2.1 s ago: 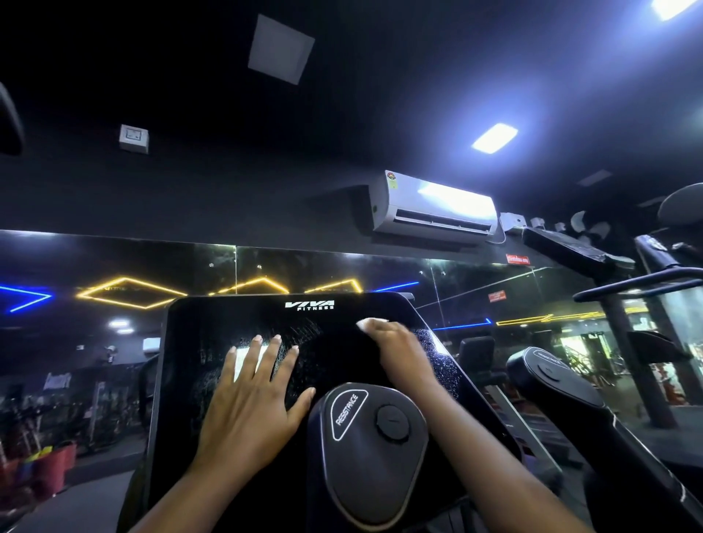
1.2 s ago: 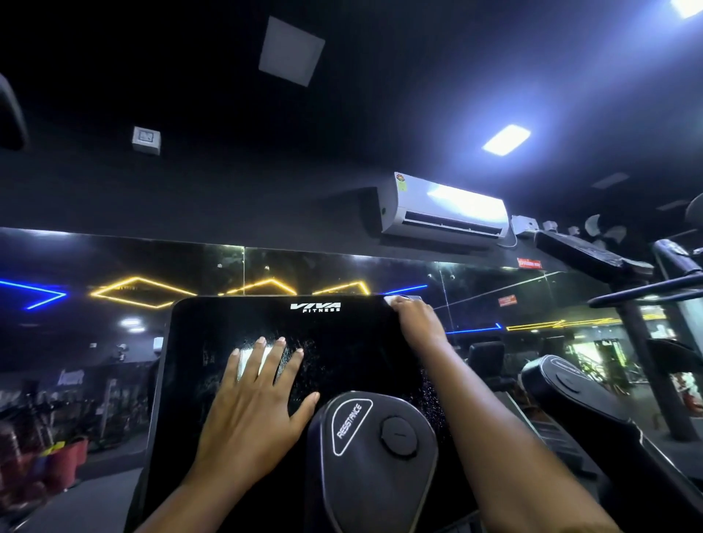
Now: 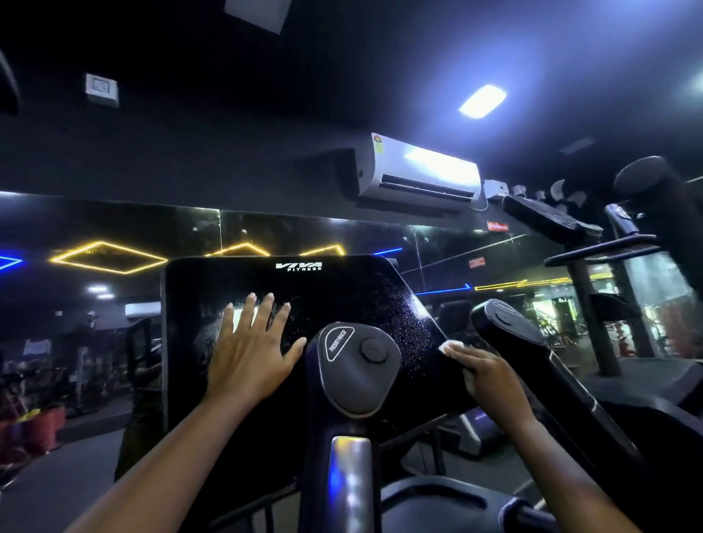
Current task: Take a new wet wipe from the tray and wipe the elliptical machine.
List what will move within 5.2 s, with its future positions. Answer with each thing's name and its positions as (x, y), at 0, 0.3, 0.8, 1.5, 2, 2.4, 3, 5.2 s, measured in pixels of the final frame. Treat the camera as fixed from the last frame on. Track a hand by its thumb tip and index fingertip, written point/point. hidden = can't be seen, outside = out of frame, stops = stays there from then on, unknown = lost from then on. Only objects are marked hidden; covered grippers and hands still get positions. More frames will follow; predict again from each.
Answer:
folded white wet wipe: (449, 346) (455, 343) (448, 357) (400, 402) (406, 349) (439, 334) hidden (312, 429)
left hand: (307, 329)/(289, 289) (299, 334)/(281, 298) (295, 391)/(281, 331) (302, 381)/(281, 333) (301, 381)/(280, 332) (300, 380)/(279, 331) (300, 384)/(282, 332) (253, 410)/(235, 354)
right hand: (472, 379)/(455, 364) (471, 355)/(453, 345) (477, 395)/(447, 372) (408, 421)/(388, 404) (424, 368)/(403, 344) (449, 350)/(437, 337) (402, 411)/(374, 398) (336, 470)/(335, 446)

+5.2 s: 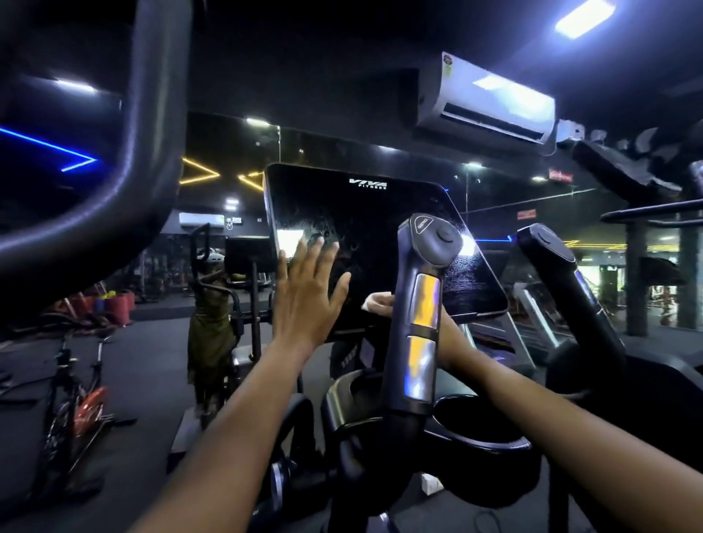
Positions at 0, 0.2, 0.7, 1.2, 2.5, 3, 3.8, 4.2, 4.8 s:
folded white wet wipe: (376, 300) (378, 260) (334, 270) (334, 205) hidden (352, 304) (294, 178) (309, 254) (326, 242)
left hand: (344, 273)/(325, 240) (321, 255)/(288, 230) (299, 251)/(269, 234) (297, 247)/(271, 235) (288, 253)/(270, 239) (284, 251)/(269, 239) (278, 219)/(269, 216) (273, 217)/(270, 218) (278, 220)/(267, 214)
right hand: (391, 325)/(389, 315) (412, 268)/(410, 281) (351, 287)/(332, 277) (338, 219)/(330, 211) unknown

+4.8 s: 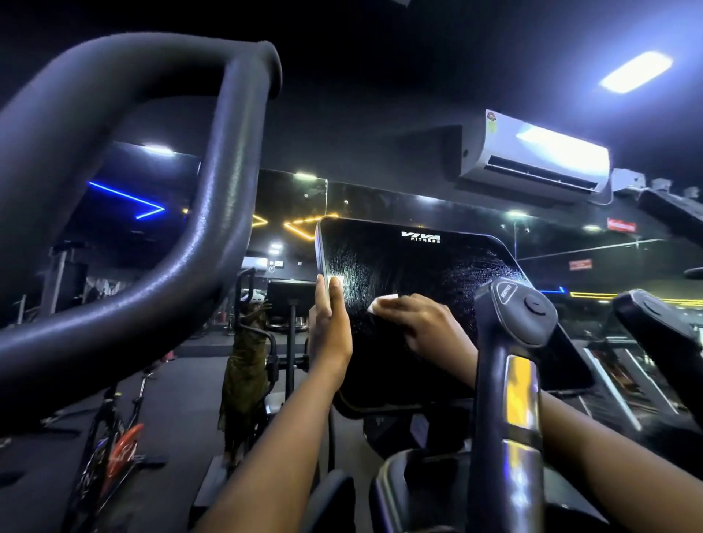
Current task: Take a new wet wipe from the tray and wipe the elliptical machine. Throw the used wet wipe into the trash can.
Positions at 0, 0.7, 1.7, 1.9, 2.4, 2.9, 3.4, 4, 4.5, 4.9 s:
folded white wet wipe: (381, 302) (403, 353) (372, 395) (373, 419) outside outside hidden hidden hidden hidden
left hand: (333, 278)/(319, 270) (346, 323)/(322, 301) (332, 325)/(322, 306) (336, 321)/(321, 303) (365, 391)/(330, 360) outside unknown
right hand: (401, 330)/(374, 314) (426, 374)/(398, 354) (432, 436)/(412, 436) (419, 419)/(407, 427) (522, 432)/(517, 433) outside unknown

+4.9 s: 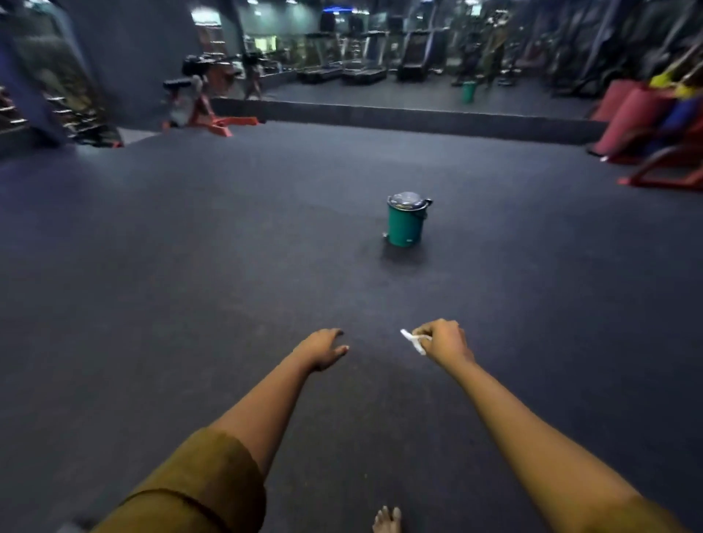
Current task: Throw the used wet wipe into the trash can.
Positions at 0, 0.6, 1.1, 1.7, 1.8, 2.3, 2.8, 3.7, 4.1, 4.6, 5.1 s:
folded white wet wipe: (415, 341) (450, 243) (422, 208) (399, 188) (397, 183) (399, 179) (397, 180) (401, 177) (395, 185) stops
left hand: (346, 349)/(338, 334) (410, 222)/(405, 218) (393, 186)/(388, 186) (378, 158)/(376, 158) (377, 155)/(376, 155) (380, 145)/(382, 148) (380, 145)/(385, 148) (379, 145)/(383, 148) (380, 143)/(384, 146) (380, 145)/(384, 148) (381, 154)/(387, 157)
right hand: (412, 346)/(414, 355) (452, 219)/(449, 222) (424, 180)/(421, 179) (397, 157)/(397, 158) (396, 154)/(396, 155) (394, 147)/(394, 148) (389, 146)/(391, 148) (391, 144)/(393, 145) (390, 150)/(391, 153) (391, 152)/(393, 155) (386, 156)/(388, 159)

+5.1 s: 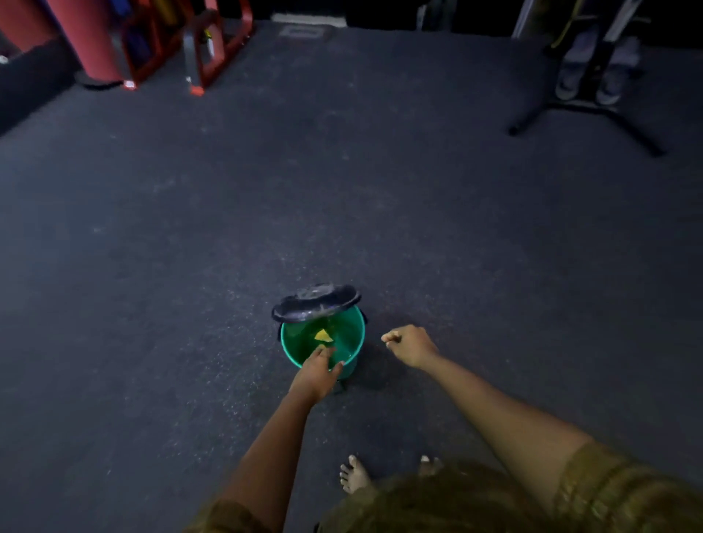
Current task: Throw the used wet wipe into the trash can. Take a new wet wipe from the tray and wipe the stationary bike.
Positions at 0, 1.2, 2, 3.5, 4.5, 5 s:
left hand: (343, 362)/(335, 346) outside unknown
right hand: (392, 342)/(387, 339) outside unknown

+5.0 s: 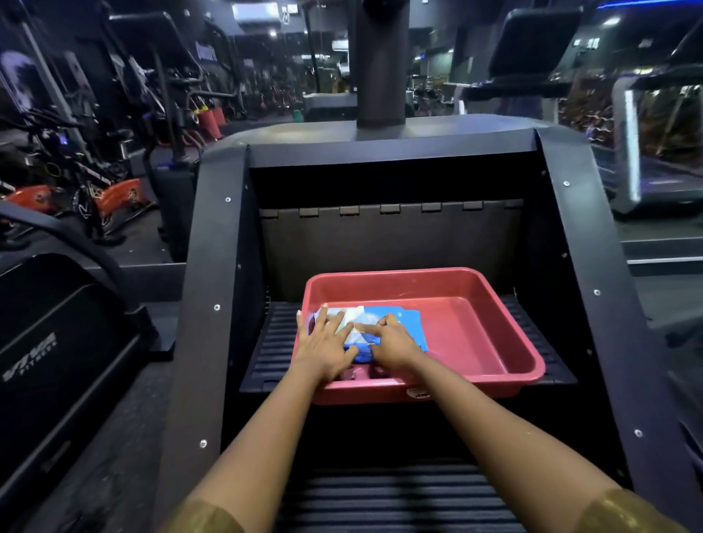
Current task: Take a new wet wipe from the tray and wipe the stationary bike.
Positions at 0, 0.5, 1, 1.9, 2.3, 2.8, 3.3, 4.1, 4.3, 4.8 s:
crumpled white wet wipe: hidden hidden (375, 312) (405, 355) outside hidden hidden hidden hidden hidden
left hand: (354, 343)/(352, 316) (356, 345)/(350, 319) (356, 347)/(348, 320) (351, 354)/(346, 323) outside unknown
right hand: (372, 344)/(358, 324) (372, 314)/(368, 311) (374, 300)/(374, 300) (430, 347)/(421, 349) outside outside unknown

